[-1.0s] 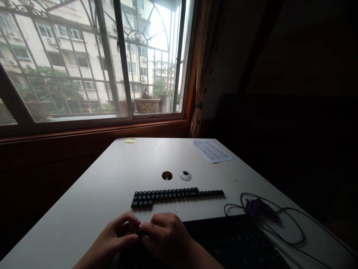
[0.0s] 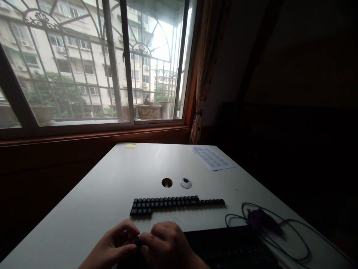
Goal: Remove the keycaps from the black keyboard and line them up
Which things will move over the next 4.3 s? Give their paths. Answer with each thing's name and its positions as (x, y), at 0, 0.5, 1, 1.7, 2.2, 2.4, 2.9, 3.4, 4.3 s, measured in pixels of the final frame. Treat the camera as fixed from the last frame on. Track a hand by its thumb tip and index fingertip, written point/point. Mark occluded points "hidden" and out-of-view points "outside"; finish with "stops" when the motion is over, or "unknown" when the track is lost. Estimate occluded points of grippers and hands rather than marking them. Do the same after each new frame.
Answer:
black keycap: (138, 242) (137, 243) (137, 246) (138, 247) (137, 242) (138, 242) (149, 224) (157, 217) (153, 211)
wire keycap puller: (175, 222) (175, 223) (173, 222) (174, 222) (168, 227) (165, 229) (159, 235) (162, 220) (160, 227)
left hand: (135, 247)/(135, 239) (136, 248)/(136, 240) (136, 252)/(136, 239) (136, 249)/(137, 237) (135, 240)/(136, 241) (136, 241)/(136, 241) (135, 232)/(136, 236) stops
right hand: (143, 248)/(142, 242) (144, 249)/(140, 241) (143, 251)/(140, 245) (142, 251)/(141, 244) (143, 247)/(140, 238) (142, 248)/(139, 237) (152, 229)/(148, 223) (158, 221)/(158, 216) (160, 223)/(155, 213)

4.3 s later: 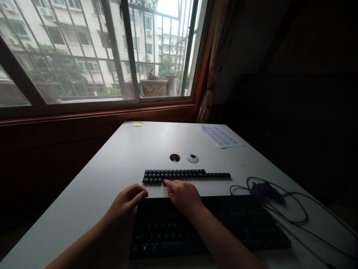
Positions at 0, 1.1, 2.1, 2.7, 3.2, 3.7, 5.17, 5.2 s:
wire keycap puller: (170, 192) (168, 191) (165, 195) (164, 195) (161, 194) (160, 194) (170, 190) (170, 190)
left hand: (147, 193)/(147, 197) (148, 193)/(148, 197) (147, 193)/(147, 198) (147, 193)/(147, 197) (143, 191)/(146, 192) (147, 198)/(153, 190) (148, 201)/(154, 195) (148, 201)/(154, 195)
right hand: (169, 189)/(165, 182) (169, 190)/(164, 180) (165, 193)/(159, 185) (163, 192)/(159, 184) (160, 192)/(156, 185) (159, 191)/(155, 184) (168, 186)/(166, 182) (169, 185)/(166, 180)

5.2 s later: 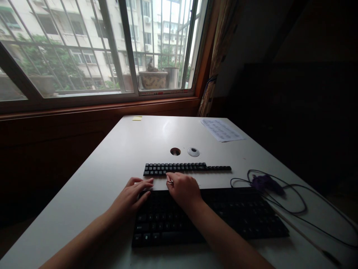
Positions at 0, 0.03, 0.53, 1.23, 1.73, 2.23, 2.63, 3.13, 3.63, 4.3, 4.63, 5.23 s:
wire keycap puller: (171, 182) (171, 182) (168, 184) (168, 185) (168, 184) (182, 165) (188, 184) (179, 201) (188, 191) (187, 200) (184, 197) (186, 194)
right hand: (169, 179)/(166, 175) (170, 178)/(167, 173) (169, 184)/(165, 173) (169, 183)/(165, 173) (169, 183)/(165, 173) (179, 163)/(179, 173) (187, 174)/(186, 189) (170, 198)/(177, 206) (178, 186)/(186, 199) (177, 197)/(181, 207) (172, 200)/(175, 204) (176, 194)/(181, 204)

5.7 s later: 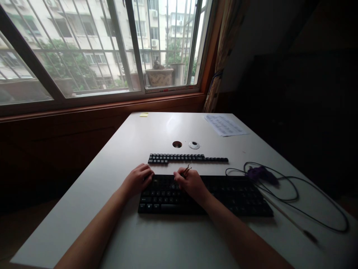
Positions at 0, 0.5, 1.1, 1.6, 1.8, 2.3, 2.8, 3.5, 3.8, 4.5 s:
left hand: (153, 175)/(155, 177) (157, 178)/(162, 176) (168, 189)/(176, 183) (169, 185)/(173, 184) (169, 185)/(174, 182) (170, 183)/(174, 181) (170, 182)/(171, 178) (168, 179)/(170, 177) (168, 180)/(171, 177) (167, 181)/(174, 177)
right hand: (175, 173)/(178, 182) (175, 173)/(176, 180) (178, 169)/(178, 177) (177, 169)/(177, 177) (177, 169)/(178, 175) (179, 167)/(179, 174) (179, 168)/(179, 173) (177, 171)/(177, 174) (179, 170)/(178, 172) (175, 178)/(174, 174)

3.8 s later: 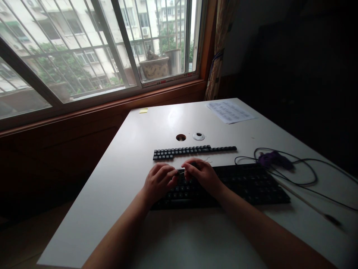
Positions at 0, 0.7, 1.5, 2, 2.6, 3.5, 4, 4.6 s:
wire keycap puller: (191, 167) (193, 169) (192, 169) (193, 170) (196, 166) (190, 172) (187, 175) (187, 176)
right hand: (185, 166)/(184, 167) (181, 174)/(180, 170) (181, 175)/(179, 171) (180, 174)/(179, 170) (184, 164)/(180, 169) (182, 171)/(178, 168) (180, 174)/(176, 169) (180, 174)/(176, 170)

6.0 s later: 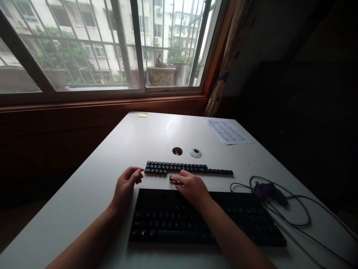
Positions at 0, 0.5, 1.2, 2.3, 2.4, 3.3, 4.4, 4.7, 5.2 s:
right hand: (177, 184)/(171, 179) (179, 183)/(170, 173) (178, 184)/(170, 178) (179, 182)/(169, 172) (179, 182)/(168, 173) (177, 183)/(168, 174) (177, 184)/(167, 174) (176, 182)/(168, 172) (178, 184)/(170, 174)

